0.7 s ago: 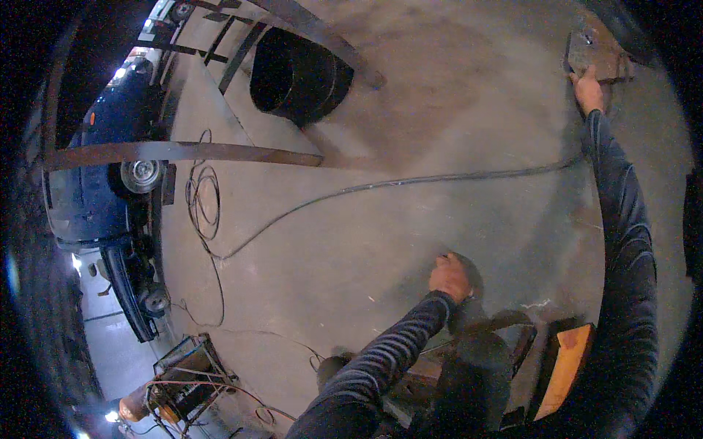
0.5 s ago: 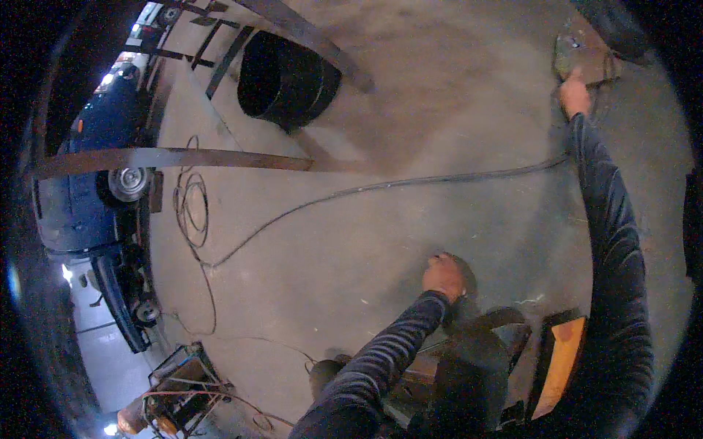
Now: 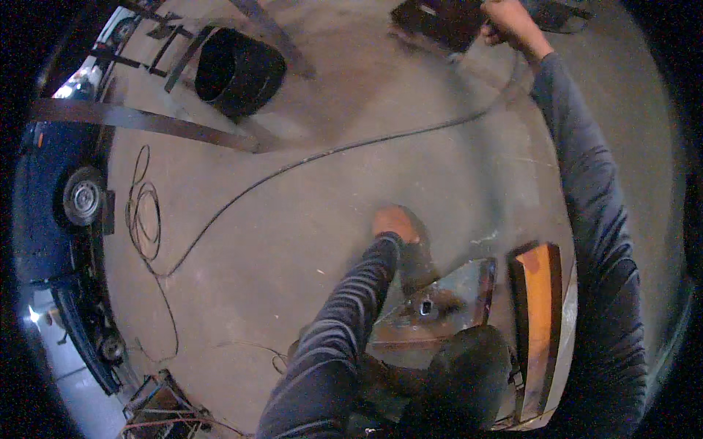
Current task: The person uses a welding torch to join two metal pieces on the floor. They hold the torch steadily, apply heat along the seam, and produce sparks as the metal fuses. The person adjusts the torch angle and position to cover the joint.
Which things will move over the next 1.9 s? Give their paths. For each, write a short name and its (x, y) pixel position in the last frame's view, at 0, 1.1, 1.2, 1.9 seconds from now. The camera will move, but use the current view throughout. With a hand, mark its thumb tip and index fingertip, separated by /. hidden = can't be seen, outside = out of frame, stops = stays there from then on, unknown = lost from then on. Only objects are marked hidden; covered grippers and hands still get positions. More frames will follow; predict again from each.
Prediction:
rusty angular steel plate with a slot: (442, 22) (538, 425) (539, 431) (524, 431)
left hand: (412, 239)/(400, 220) (327, 299)/(322, 285) (333, 302)/(328, 288) (335, 305)/(322, 288)
right hand: (481, 10)/(483, 18) outside outside outside

